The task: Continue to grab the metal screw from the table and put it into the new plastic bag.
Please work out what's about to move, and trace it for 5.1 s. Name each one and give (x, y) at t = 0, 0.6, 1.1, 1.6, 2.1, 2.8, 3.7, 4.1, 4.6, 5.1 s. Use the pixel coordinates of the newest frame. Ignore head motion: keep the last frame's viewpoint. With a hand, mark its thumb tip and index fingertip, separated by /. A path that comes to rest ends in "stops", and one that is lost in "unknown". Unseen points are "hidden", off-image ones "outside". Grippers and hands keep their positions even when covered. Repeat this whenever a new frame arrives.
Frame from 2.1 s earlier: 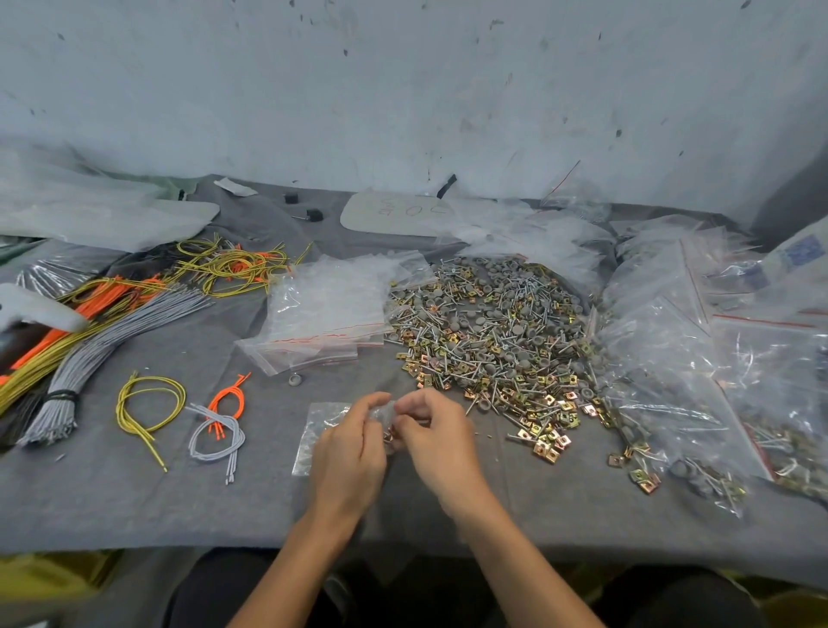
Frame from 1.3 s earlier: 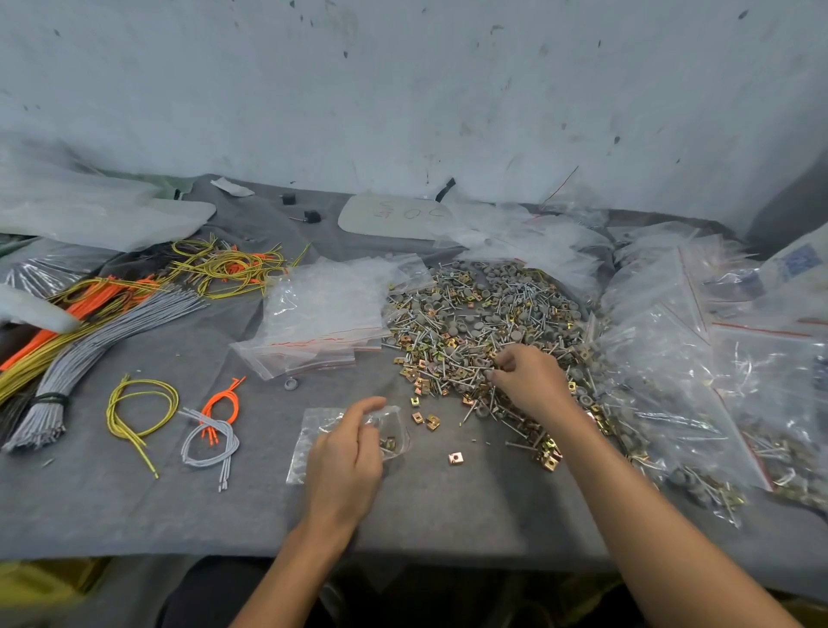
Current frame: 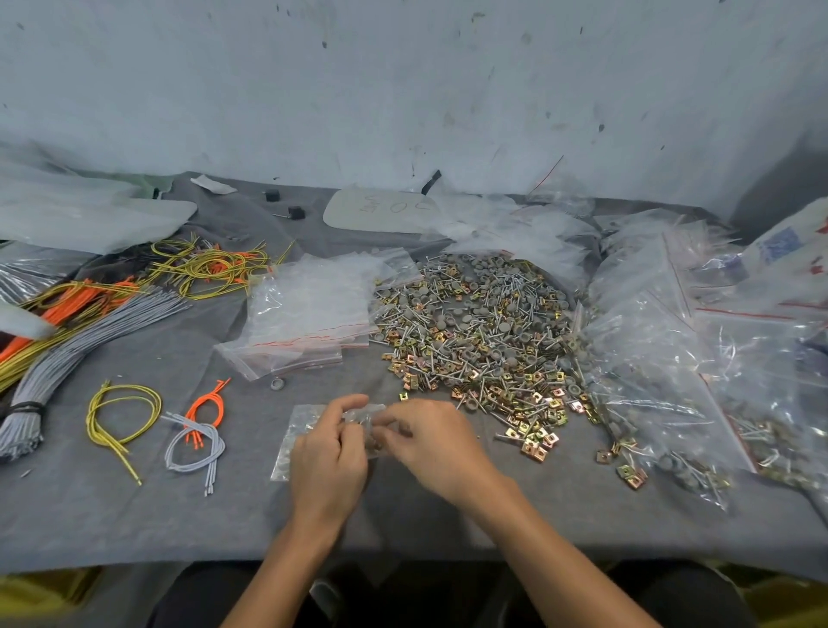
clear zip bag with red seal: (329, 440) (330, 439) (318, 430) (314, 426) (328, 431) stops
small grey washer: hidden hidden (500, 350) (439, 385) (369, 416) hidden hidden hidden hidden hidden
left hand: (346, 423)/(365, 398) (347, 424)/(366, 398) (328, 417)/(338, 400) (328, 402)/(339, 390) (349, 404)/(356, 396) (340, 412)/(352, 400) stops
right hand: (376, 425)/(373, 424) (488, 353)/(495, 351) (503, 354)/(500, 354) (439, 388)/(442, 389) (369, 420)/(372, 419) (365, 419)/(367, 416) (507, 349)/(514, 355) (366, 426)/(370, 434) (388, 401)/(385, 402) (510, 350)/(503, 342)

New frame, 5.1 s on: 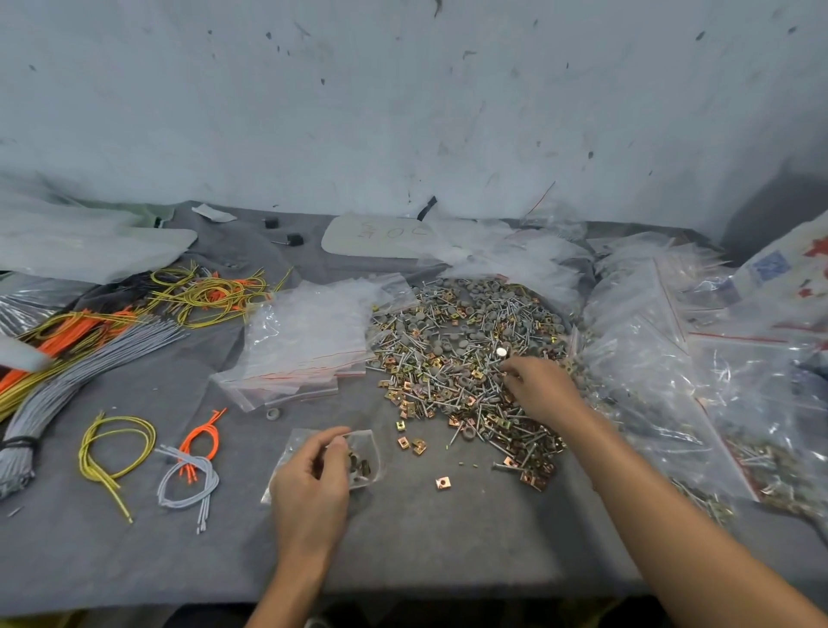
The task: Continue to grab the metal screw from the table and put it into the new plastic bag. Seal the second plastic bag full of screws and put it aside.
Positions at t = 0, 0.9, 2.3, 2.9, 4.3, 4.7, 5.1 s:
clear zip bag with red seal: (323, 464) (322, 463) (320, 461) (314, 462) (408, 484) (418, 520) (424, 539)
left hand: (337, 442)/(350, 433) (337, 441)/(352, 432) (339, 437)/(352, 431) (336, 438)/(351, 429) (356, 431)/(361, 423) (386, 443)/(397, 447) (392, 455)/(404, 453)
right hand: (507, 376)/(500, 367) (403, 435)/(405, 437) (456, 375)/(458, 374) (351, 456)/(357, 453) (467, 403)/(464, 409) (405, 461)/(408, 454) (414, 455)/(428, 456)

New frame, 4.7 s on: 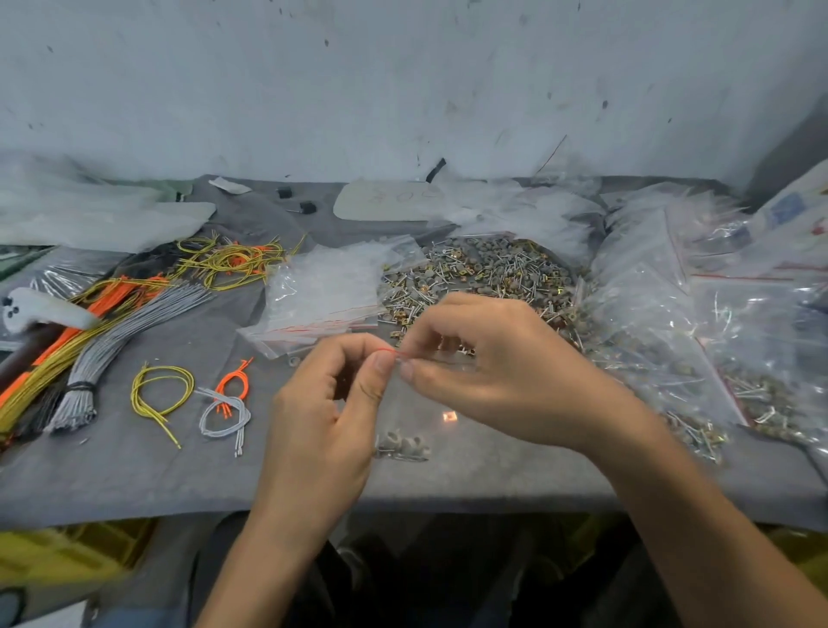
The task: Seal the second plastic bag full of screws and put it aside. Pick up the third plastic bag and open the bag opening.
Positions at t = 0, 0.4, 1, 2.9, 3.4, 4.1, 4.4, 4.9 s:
clear zip bag with red seal: (414, 414) (414, 419) (487, 409) hidden hidden hidden (746, 321) (746, 321)
clear zip bag with red seal: hidden hidden hidden (317, 300) (321, 308) (301, 296) (409, 383) (402, 389)
left hand: (386, 352)/(396, 357) (389, 356)/(400, 358) (414, 367)/(415, 359) (330, 330)/(341, 320) (351, 336)/(342, 335) (325, 251)/(325, 245) (435, 336)/(427, 319) (417, 392)/(407, 405)
right hand: (402, 368)/(406, 363) (409, 360)/(421, 361) (506, 389)/(527, 369) (580, 362)/(579, 346) (474, 444)/(469, 431) (465, 432)/(460, 425) (396, 374)/(410, 372) (425, 409)/(407, 378)

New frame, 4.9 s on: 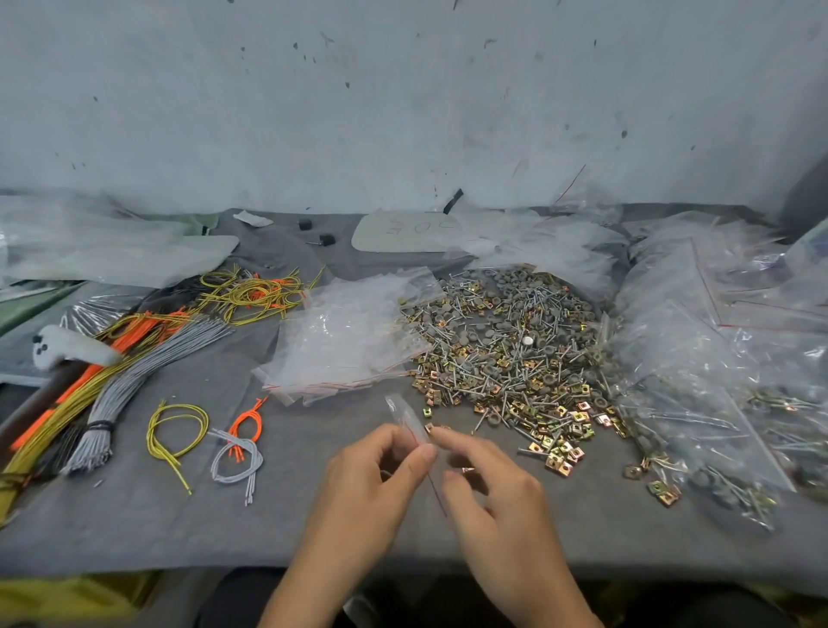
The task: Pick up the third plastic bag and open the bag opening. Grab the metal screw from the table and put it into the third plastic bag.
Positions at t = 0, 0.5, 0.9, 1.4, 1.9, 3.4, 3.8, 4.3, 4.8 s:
clear zip bag with red seal: (417, 447) (436, 455) (393, 437) (391, 428) (380, 436) (377, 437) stops
square brass clip nut: hidden hidden hidden hidden hidden (554, 454) (555, 448) (449, 461) hidden
left hand: (433, 450)/(422, 462) (425, 455)/(416, 452) (429, 469)/(453, 427) (408, 479)/(426, 435) (358, 445)/(372, 418) (400, 484)/(413, 454) (409, 476)/(417, 440) (402, 462)/(406, 434) (398, 464)/(403, 437)
right hand: (441, 467)/(423, 434) (464, 450)/(470, 454) (431, 479)/(414, 481) (412, 465)/(391, 457) (521, 497)/(504, 471) (546, 454)/(543, 451) (561, 438)/(554, 437) (447, 469)/(453, 463) (438, 466)/(435, 461)

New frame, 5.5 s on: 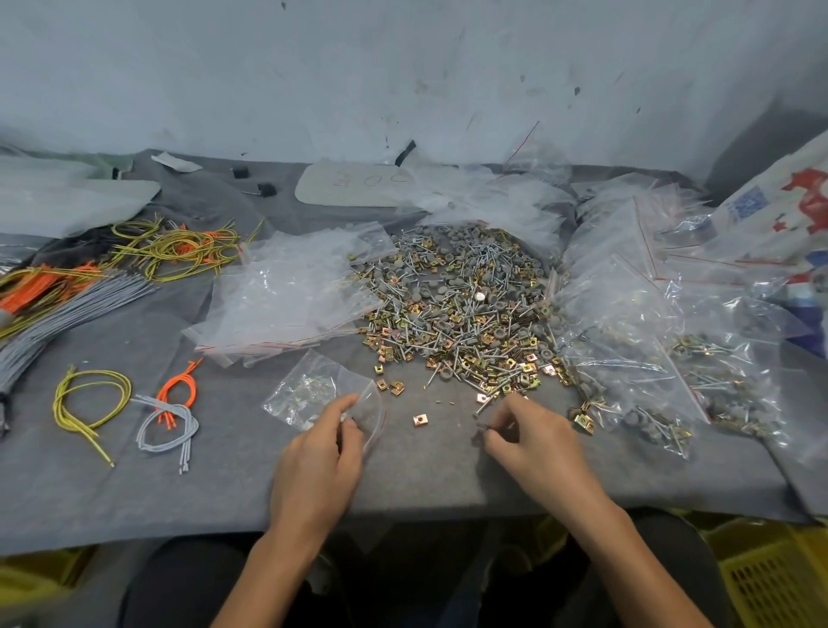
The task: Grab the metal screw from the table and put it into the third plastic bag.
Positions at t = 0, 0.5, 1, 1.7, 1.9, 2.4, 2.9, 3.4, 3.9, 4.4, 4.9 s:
square brass clip nut: (420, 420) hidden hidden (418, 420) (386, 428) (357, 415) hidden hidden hidden hidden hidden
square brass clip nut: (489, 433) (376, 406) hidden hidden hidden hidden hidden hidden hidden hidden hidden
right hand: (488, 433)/(495, 432) (376, 413)/(377, 415) (358, 411)/(372, 424) (415, 417)/(418, 418) (383, 427)/(394, 427) (366, 410)/(372, 413) (353, 414)/(352, 413) (401, 376)/(401, 372) (390, 384)/(400, 385) (410, 380)/(401, 380) (399, 388)/(394, 386)

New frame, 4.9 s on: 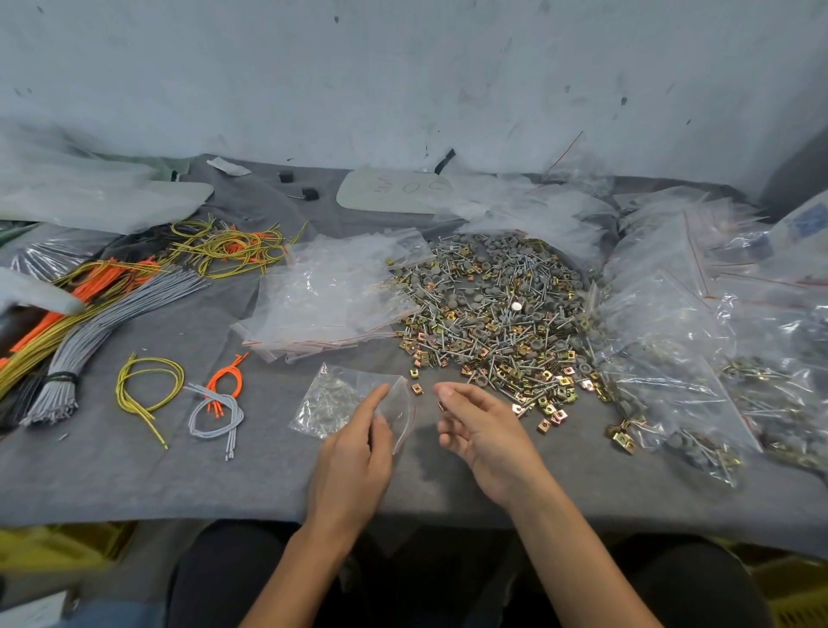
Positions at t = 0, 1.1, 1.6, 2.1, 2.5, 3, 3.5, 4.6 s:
square brass clip nut: (441, 401) (391, 418) hidden hidden hidden hidden hidden hidden
small grey washer: hidden hidden hidden (482, 378) (444, 400) (389, 413) hidden hidden
right hand: (436, 392)/(430, 390) (394, 422)/(400, 418) (409, 412)/(409, 409) (477, 376)/(478, 371) (443, 405)/(444, 398) (385, 410)/(394, 406) (408, 413)/(417, 423) (476, 360)/(472, 357)

